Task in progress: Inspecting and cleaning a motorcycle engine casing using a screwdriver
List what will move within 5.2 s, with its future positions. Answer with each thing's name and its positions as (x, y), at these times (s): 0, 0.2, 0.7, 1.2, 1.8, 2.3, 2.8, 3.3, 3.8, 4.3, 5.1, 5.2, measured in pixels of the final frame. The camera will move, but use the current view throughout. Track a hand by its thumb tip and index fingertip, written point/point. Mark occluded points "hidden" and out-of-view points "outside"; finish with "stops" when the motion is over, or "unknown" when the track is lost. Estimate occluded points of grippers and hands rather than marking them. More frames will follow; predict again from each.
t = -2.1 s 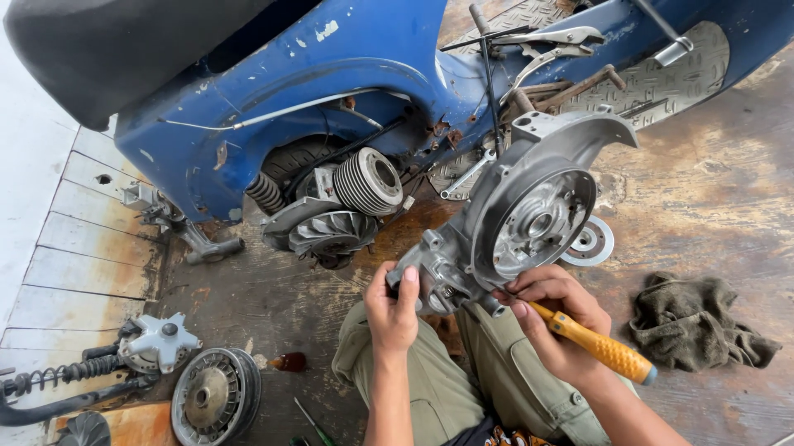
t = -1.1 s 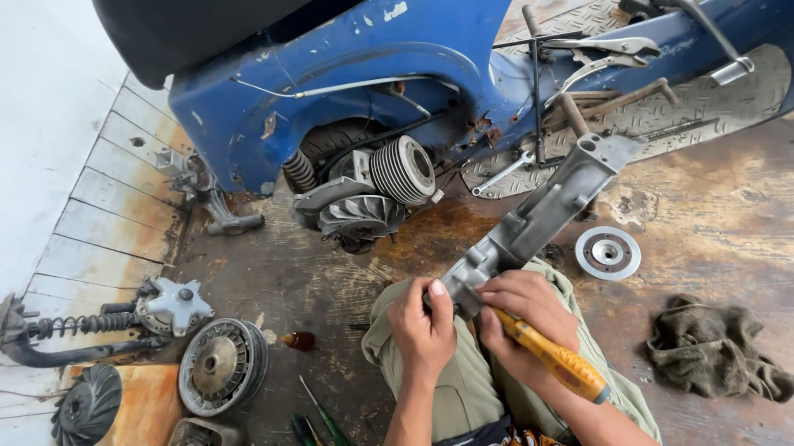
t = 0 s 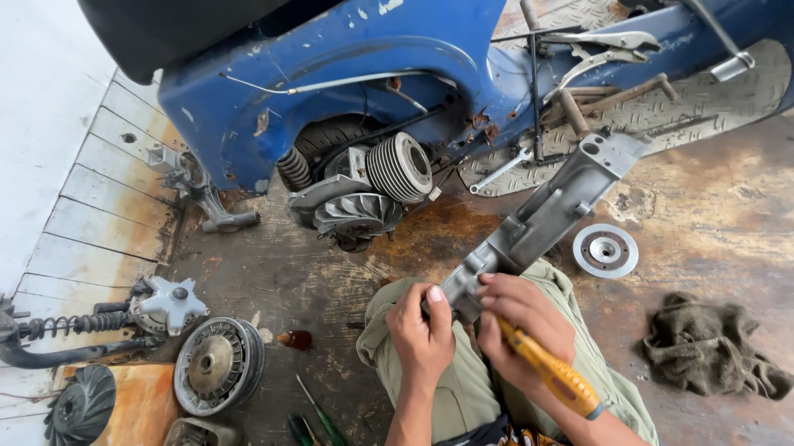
silver metal engine casing: (538, 223) (542, 224) (547, 226) (547, 227) (517, 225) (513, 220) (518, 225) (566, 246) (572, 240) (573, 242) (576, 248) (575, 249)
yellow-handled screwdriver: (541, 361) (543, 365) (551, 364) (542, 374) (623, 355) (580, 339) (531, 360) (538, 358) (539, 363) (526, 364) stops
left hand: (437, 290)/(442, 299) (428, 290)/(444, 294) (427, 293)/(443, 297) (426, 294)/(448, 298) (401, 287)/(416, 302) (406, 273)/(412, 291) (385, 283)/(399, 276) (415, 253)/(428, 278) (417, 246)/(429, 268) (420, 247)/(433, 273) stops
right hand: (483, 317)/(485, 304) (483, 321)/(483, 309) (495, 315)/(498, 307) (484, 328)/(486, 319) (574, 312)/(577, 306) (525, 312)/(524, 306) (480, 337)/(478, 328) (483, 334)/(496, 337) (489, 333)/(490, 326) (481, 331)/(492, 334) (482, 328)/(497, 341) (479, 329)/(487, 336)

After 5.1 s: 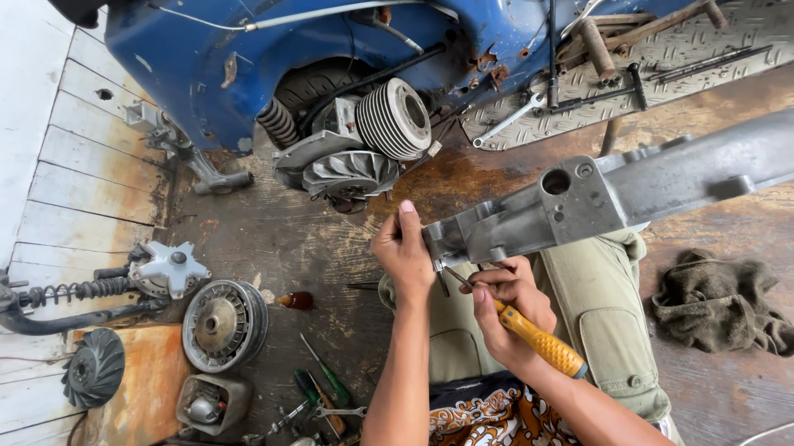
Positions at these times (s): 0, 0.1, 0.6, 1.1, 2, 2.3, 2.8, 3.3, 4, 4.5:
silver metal engine casing: (583, 201) (582, 201) (588, 208) (586, 213) (588, 223) (585, 221) (586, 218) (584, 220) stops

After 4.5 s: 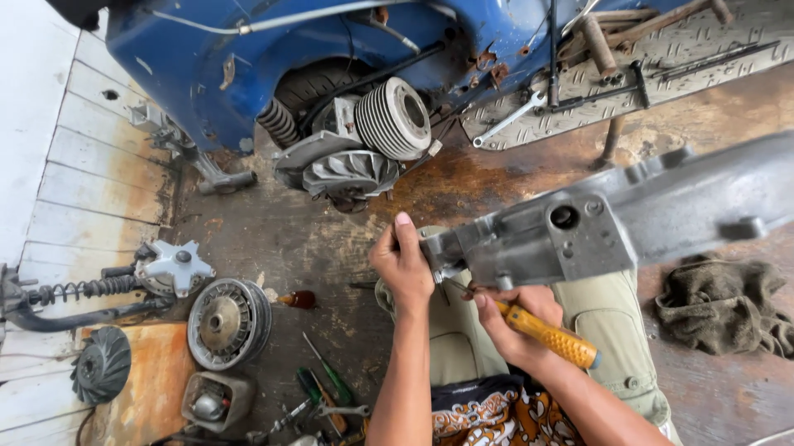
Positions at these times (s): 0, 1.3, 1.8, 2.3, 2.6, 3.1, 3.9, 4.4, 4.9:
silver metal engine casing: (588, 230) (591, 236) (590, 237) (593, 239) (596, 237) (601, 239) (601, 242) (599, 233) (598, 235)
yellow-handled screwdriver: (531, 326) (524, 342) (525, 334) (524, 337) (501, 359) (489, 371) (526, 357) (527, 342) (531, 327)
right hand: (483, 301)/(498, 304) (473, 308)/(493, 318) (476, 304)/(488, 309) (475, 307)/(482, 303) (467, 318)/(474, 315) (462, 314)/(467, 326) (480, 316)/(491, 319) (478, 310)/(491, 315) (484, 307)/(493, 305)

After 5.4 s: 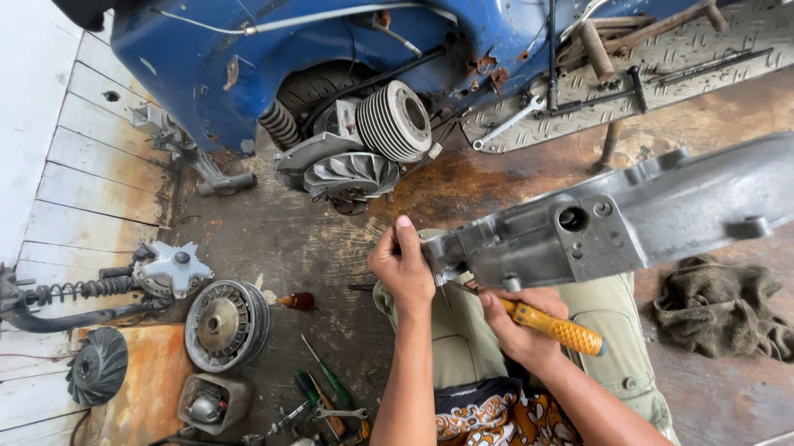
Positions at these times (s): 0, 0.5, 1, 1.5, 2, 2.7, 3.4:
silver metal engine casing: (597, 230) (592, 232) (596, 225) (626, 217) (605, 211) (590, 195) (575, 190)
yellow-handled screwdriver: (535, 320) (532, 321) (545, 320) (575, 344) (478, 339) (497, 315) (500, 283)
left hand: (404, 223)/(419, 249) (401, 224)/(415, 252) (403, 223)/(418, 248) (406, 216)/(420, 246) (398, 221)/(412, 250) (412, 222)/(411, 252) (494, 256)/(505, 187)
right hand: (488, 301)/(491, 299) (483, 301)/(486, 300) (493, 301)/(502, 302) (523, 318)/(518, 307) (472, 310)/(455, 272) (480, 284)/(493, 269) (485, 266)/(497, 271)

